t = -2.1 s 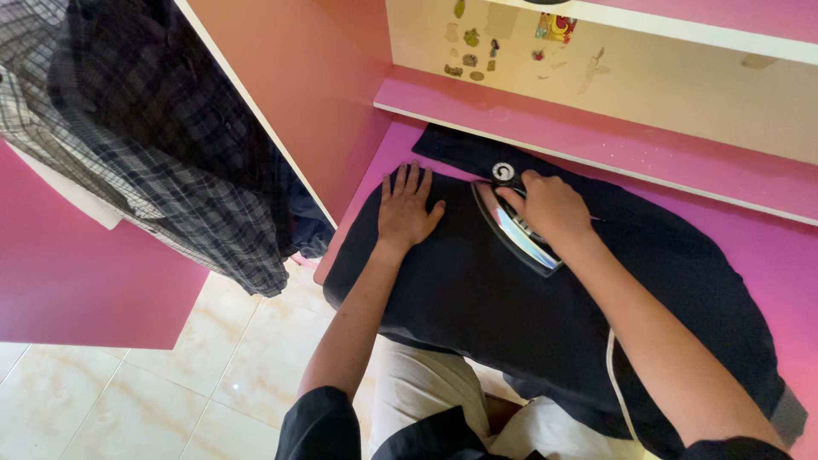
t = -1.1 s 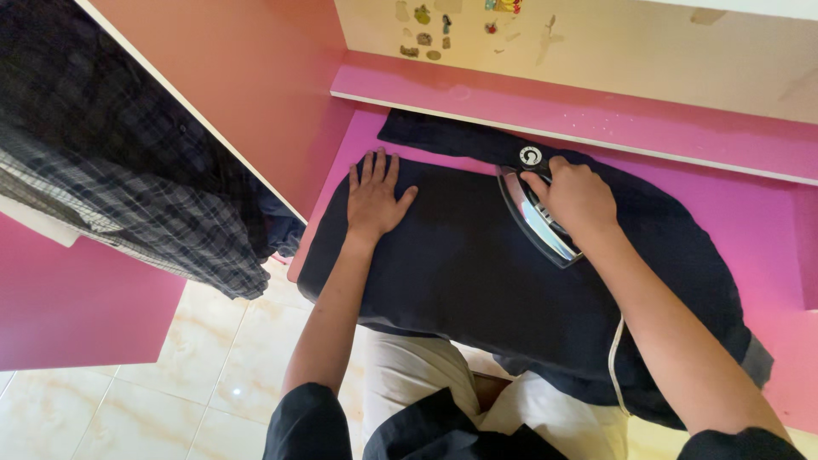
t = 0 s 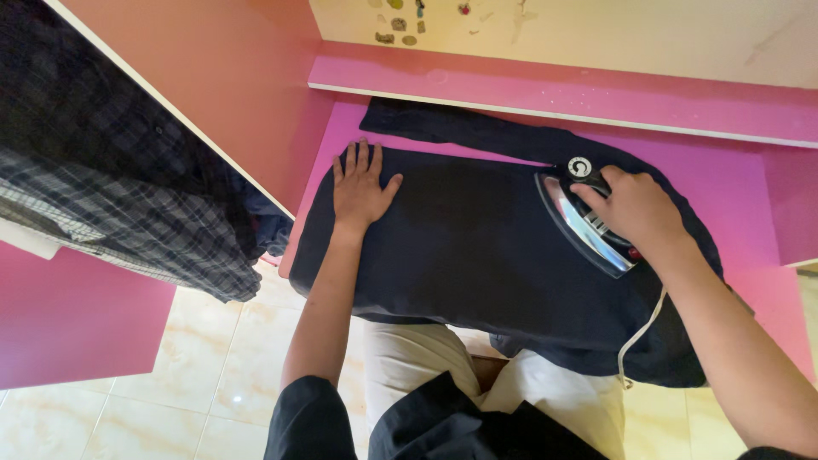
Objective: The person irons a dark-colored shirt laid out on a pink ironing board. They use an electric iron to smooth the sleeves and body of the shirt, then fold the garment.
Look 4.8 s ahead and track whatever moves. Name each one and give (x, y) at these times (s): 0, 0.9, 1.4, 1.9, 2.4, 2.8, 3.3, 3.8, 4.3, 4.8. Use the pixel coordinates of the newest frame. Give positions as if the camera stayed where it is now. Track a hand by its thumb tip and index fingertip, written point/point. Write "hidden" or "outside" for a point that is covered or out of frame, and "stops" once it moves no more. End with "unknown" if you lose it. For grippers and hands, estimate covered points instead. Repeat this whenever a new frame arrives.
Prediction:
black and chrome electric iron: (588, 221) (435, 211) (444, 245) (477, 233) (499, 224) (505, 249) (478, 216) (496, 213) (524, 243) (548, 243)
left hand: (399, 176)/(375, 143) (362, 206)/(344, 176) (359, 208)/(342, 176) (359, 208)/(341, 176) (358, 207)/(341, 176) (359, 204)/(342, 172) (431, 214)/(406, 174) (436, 228)/(407, 173) (417, 205)/(405, 169) (415, 205)/(401, 167)
right hand: (574, 190)/(606, 192) (408, 192)/(429, 175) (423, 243)/(437, 221) (459, 225)/(473, 206) (479, 204)/(500, 190) (487, 244)/(500, 225) (456, 195)/(478, 181) (476, 198)/(496, 181) (505, 233)/(519, 211) (530, 230)/(543, 207)

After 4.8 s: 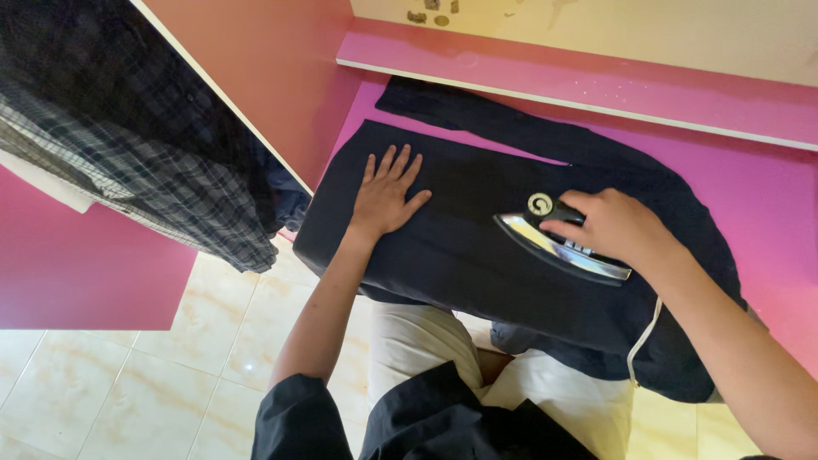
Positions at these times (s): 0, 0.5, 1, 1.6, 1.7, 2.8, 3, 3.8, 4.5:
black and chrome electric iron: (562, 243) (597, 236) (584, 209) (579, 211) (591, 209) (695, 249) (700, 246) (778, 287) (754, 294)
left hand: (429, 195)/(417, 155) (430, 195)/(418, 156) (469, 186)/(459, 149) (501, 192)/(487, 149) (501, 192)/(487, 150) (506, 193)/(491, 149) (508, 193)/(492, 150) (654, 226)/(676, 193) (681, 260)/(696, 175)
right hand: (545, 229)/(561, 205) (580, 211)/(604, 196) (567, 169)/(598, 169) (564, 174)/(600, 176) (578, 172)/(615, 175) (704, 198)/(737, 213) (703, 196)/(738, 212) (804, 236)/outside (757, 249)/(792, 262)

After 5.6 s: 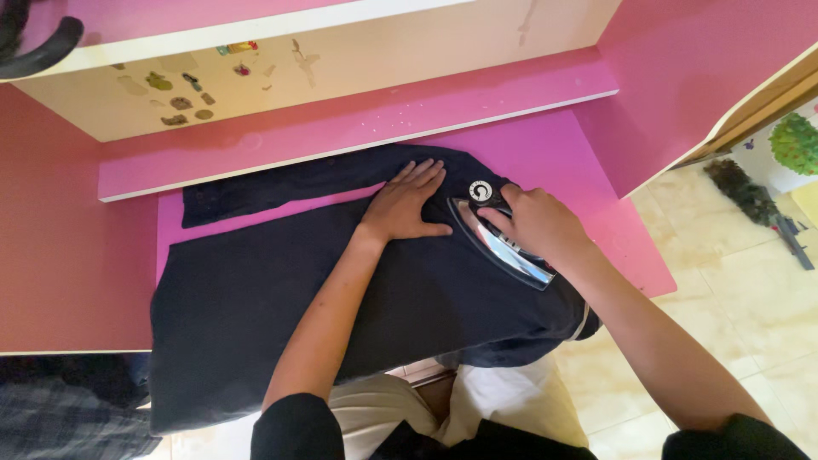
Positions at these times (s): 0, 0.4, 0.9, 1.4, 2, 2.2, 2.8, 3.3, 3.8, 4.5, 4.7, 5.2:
black and chrome electric iron: (502, 239) (493, 235) (480, 230) (481, 202) (535, 220) (566, 193) (608, 142) (634, 125) (600, 142) (585, 166) (554, 184) (554, 184)
left hand: (447, 233)/(441, 169) (431, 237)/(414, 170) (423, 215)/(414, 166) (424, 216)/(405, 165) (430, 224)/(403, 165) (429, 221)/(402, 166) (413, 236)/(381, 187) (382, 244)/(351, 192) (380, 244)/(350, 195) (371, 243)/(347, 199) (328, 218)/(320, 201) (199, 254)/(201, 232)
right hand: (484, 210)/(512, 198) (475, 209)/(502, 197) (471, 199)/(489, 185) (467, 164)/(498, 165) (524, 170)/(551, 176) (584, 151)/(591, 179) (629, 146)/(632, 156) (640, 168)/(681, 143) (620, 167)/(622, 157) (613, 190)/(623, 180) (580, 228)/(601, 221) (400, 265)/(412, 218)

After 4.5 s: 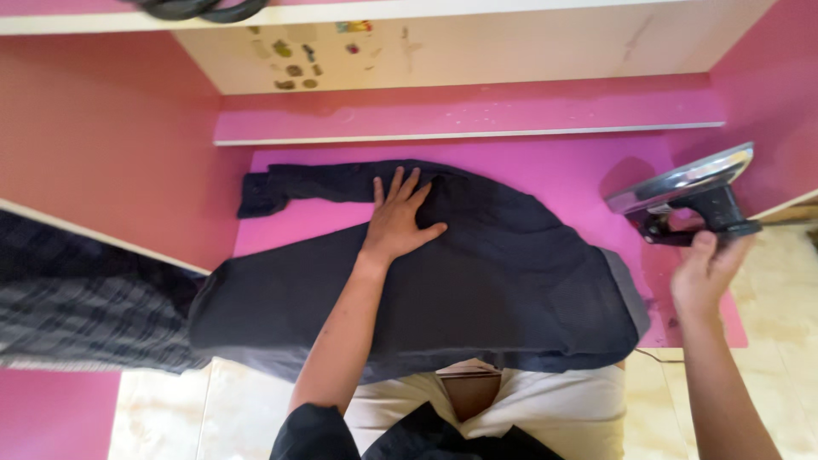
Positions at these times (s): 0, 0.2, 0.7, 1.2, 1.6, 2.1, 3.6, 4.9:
black and chrome electric iron: (688, 198) (664, 199) stops
dark long-sleeved shirt: (428, 284) (428, 284) (431, 281) (460, 293) (472, 291) (479, 294) (481, 286) (479, 282)
left hand: (441, 230)/(427, 184) (407, 198)/(403, 181) (288, 206)/(293, 186) (262, 184)/(274, 166) (304, 201)/(305, 177) (274, 193)/(277, 184) (450, 215)/(431, 179) (441, 200)/(422, 163)
right hand: (711, 231)/(726, 224) (663, 263)/(690, 261) (462, 258)/(484, 215) (498, 301)/(508, 235) (481, 225)/(490, 209) (489, 264)/(484, 208) (451, 233)/(458, 194) (500, 266)/(524, 210)

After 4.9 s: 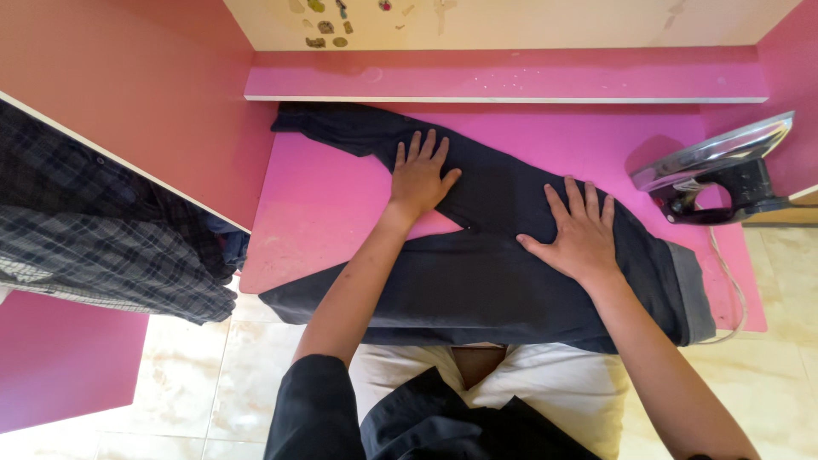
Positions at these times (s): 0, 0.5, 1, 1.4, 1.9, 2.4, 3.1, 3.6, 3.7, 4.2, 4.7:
black and chrome electric iron: (713, 172) (713, 172) (713, 172) (713, 172) (713, 172) (713, 172) (713, 172) (706, 182) (706, 181) (773, 146) (588, 235)
left hand: (466, 173)/(449, 135) (481, 193)/(483, 159) (514, 201)/(501, 164) (467, 171)/(444, 133) (425, 154)/(377, 129) (395, 167)/(366, 138) (547, 249)/(527, 188) (543, 237)/(507, 181) (541, 234)/(505, 181) (538, 232)/(504, 177) (532, 245)/(489, 173)
right hand: (521, 242)/(550, 187) (522, 244)/(551, 190) (521, 245)/(550, 190) (522, 248)/(551, 194) (528, 255)/(553, 199) (529, 259)/(553, 201) (617, 252)/(641, 242) (707, 216)/(726, 202) (706, 206)/(707, 201) (804, 167)/(801, 179) (574, 207)/(598, 204)

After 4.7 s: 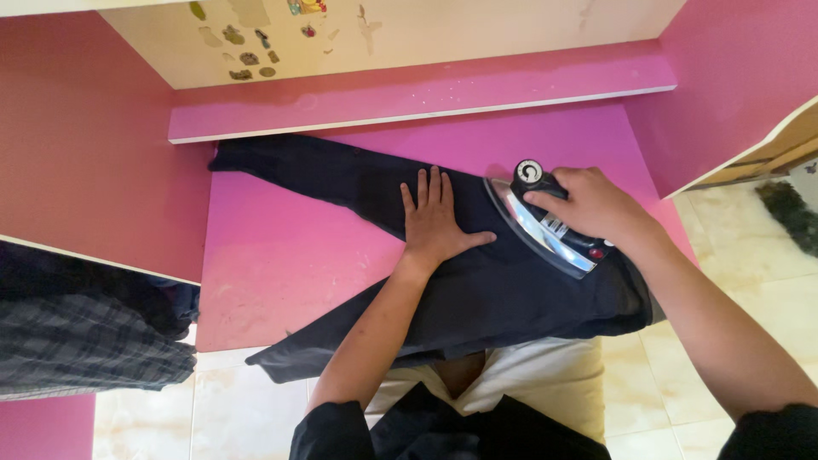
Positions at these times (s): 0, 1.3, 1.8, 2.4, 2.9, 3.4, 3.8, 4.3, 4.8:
black and chrome electric iron: (544, 224) (519, 222) (502, 208) (476, 201) (462, 202) (439, 200) (444, 193) (449, 239) (432, 228)
left hand: (493, 240)/(439, 174) (482, 251)/(433, 170) (471, 245)/(421, 167) (427, 240)/(384, 166) (412, 233)/(364, 163) (382, 207)/(341, 163) (373, 200)/(340, 164) (371, 196)/(340, 161) (309, 184)/(315, 171)
right hand: (527, 199)/(548, 192) (500, 194)/(521, 185) (483, 172)/(512, 177) (449, 165)/(480, 167) (435, 171)/(465, 172) (422, 176)/(441, 167) (427, 160)/(453, 165) (440, 237)/(446, 223) (412, 217)/(425, 200)

